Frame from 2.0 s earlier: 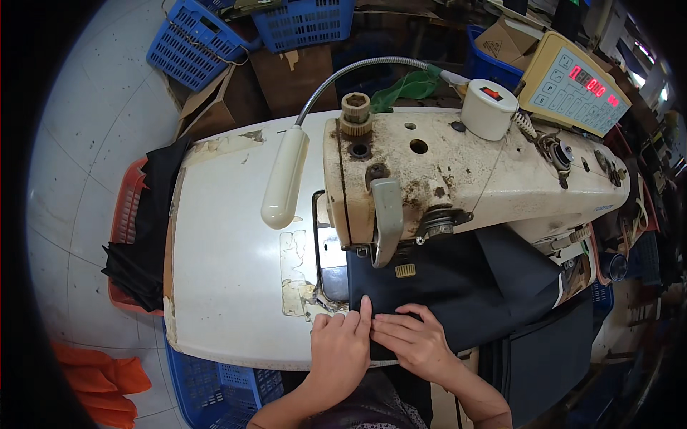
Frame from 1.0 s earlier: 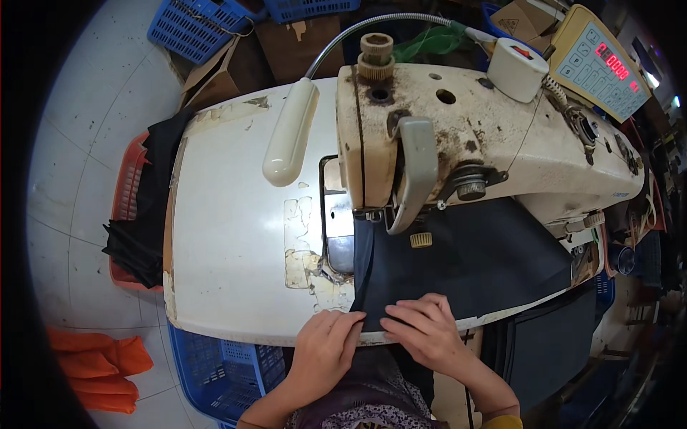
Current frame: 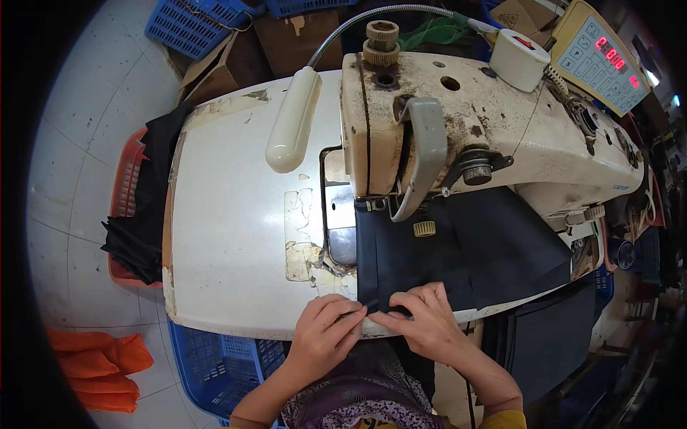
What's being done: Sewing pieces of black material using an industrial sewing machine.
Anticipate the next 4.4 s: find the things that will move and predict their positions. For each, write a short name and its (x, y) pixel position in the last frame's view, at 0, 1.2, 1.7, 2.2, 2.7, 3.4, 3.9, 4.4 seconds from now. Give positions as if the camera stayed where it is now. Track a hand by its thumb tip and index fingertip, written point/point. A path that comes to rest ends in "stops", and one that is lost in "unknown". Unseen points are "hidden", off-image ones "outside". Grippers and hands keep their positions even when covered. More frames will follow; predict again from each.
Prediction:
black fabric piece: (456, 249) (474, 232) (482, 225) (489, 222) (477, 222) (145, 194) stops
left hand: (355, 325)/(363, 310) (331, 287)/(365, 273) (328, 244)/(361, 231) (327, 229)/(348, 217) (362, 137)/(364, 130) (139, 257)/(124, 251) (183, 244)/(167, 221) (206, 240)/(195, 218)
right hand: (394, 317)/(373, 316) (399, 284)/(376, 277) (558, 237)/(568, 217) (553, 246)/(562, 225) (556, 234)/(567, 212) (560, 262)/(572, 252) (517, 329)/(529, 330) (550, 352)/(550, 346)

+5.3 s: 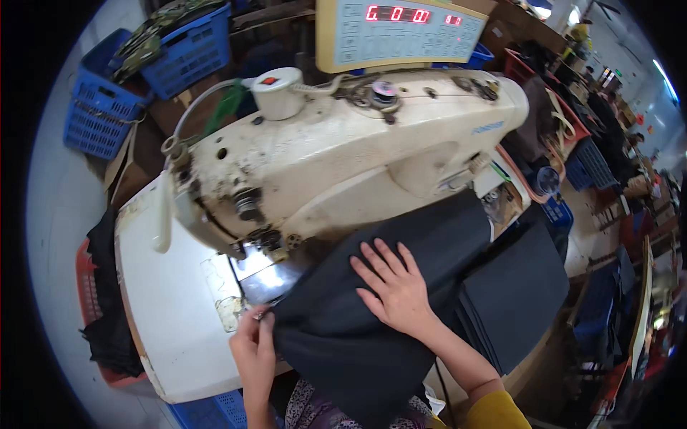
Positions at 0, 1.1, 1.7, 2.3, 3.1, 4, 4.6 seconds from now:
black fabric piece: (381, 300) (366, 274) (366, 269) (367, 269) (372, 266) (376, 267) (366, 264)
left hand: (270, 326)/(268, 314) (277, 295)/(262, 272) (263, 307)/(265, 287) (261, 290)/(253, 290) (275, 287)/(272, 284) (297, 316)/(285, 294) (278, 298)/(273, 272)
right hand: (362, 290)/(358, 259) (294, 274)/(289, 256) (317, 277)/(284, 270) (318, 290)/(271, 278) (314, 286)/(291, 279) (313, 291)/(287, 276) (308, 274)/(281, 257)

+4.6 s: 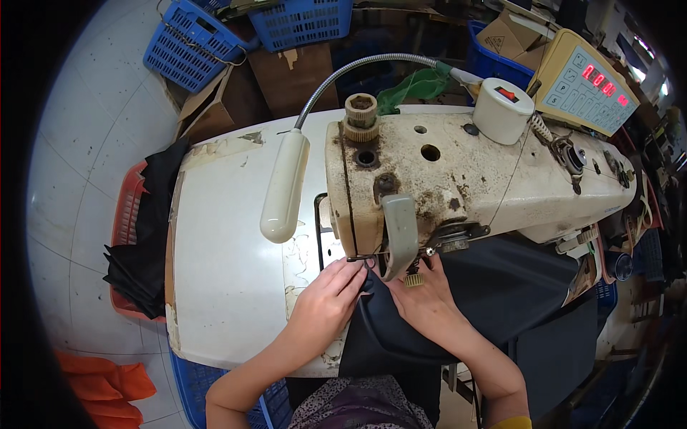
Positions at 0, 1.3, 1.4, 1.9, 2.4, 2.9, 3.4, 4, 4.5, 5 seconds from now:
black fabric piece: (464, 298) (456, 299) (454, 301) (460, 299) (456, 300) (458, 294) (469, 281) (453, 286) stops
left hand: (354, 299)/(362, 273) (353, 296)/(363, 274) (353, 289)/(361, 269) (370, 371)/(367, 348) (368, 380)/(377, 350) (365, 347)/(372, 313) (364, 306)/(368, 273) (358, 352)/(358, 336) (358, 348)/(354, 337) (356, 352)/(362, 339)
right hand: (395, 286)/(376, 260) (553, 269)/(558, 245) (495, 301)/(500, 280) (396, 379)/(383, 370) (395, 385)/(385, 375) (397, 351)/(384, 342) (393, 315)/(379, 308) (390, 356)/(383, 340) (393, 342)/(384, 338) (395, 343)/(374, 340)

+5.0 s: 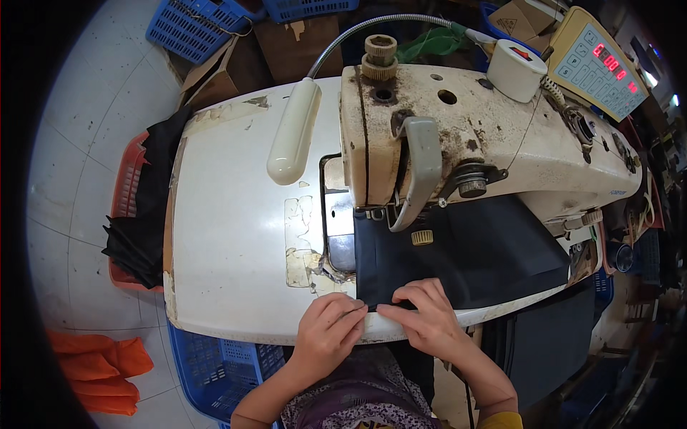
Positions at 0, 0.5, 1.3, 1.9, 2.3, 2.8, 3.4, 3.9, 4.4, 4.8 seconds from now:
black fabric piece: (455, 253) (460, 249) (500, 224) (502, 223) (487, 221) (146, 179) (149, 199) stops
black fabric piece: (551, 343) (551, 343) (551, 343) (551, 343) (551, 343) (551, 343) (551, 343) (549, 338) (601, 356) (410, 269)
left hand: (357, 321)/(364, 307) (336, 320)/(366, 304) (333, 252)/(361, 233) (335, 235)/(356, 223) (353, 144)/(350, 130) (144, 249)/(130, 237) (218, 268)/(204, 241) (226, 266)/(217, 241) (473, 355)/(475, 318) (294, 258)/(287, 250)
right hand: (396, 314)/(376, 309) (399, 310)/(376, 307) (555, 246)/(565, 222) (553, 244)/(562, 225) (552, 239)/(564, 219) (565, 260)/(576, 251) (522, 328)/(535, 329) (546, 342)/(544, 339) (482, 330)/(485, 324) (515, 333)/(531, 324)

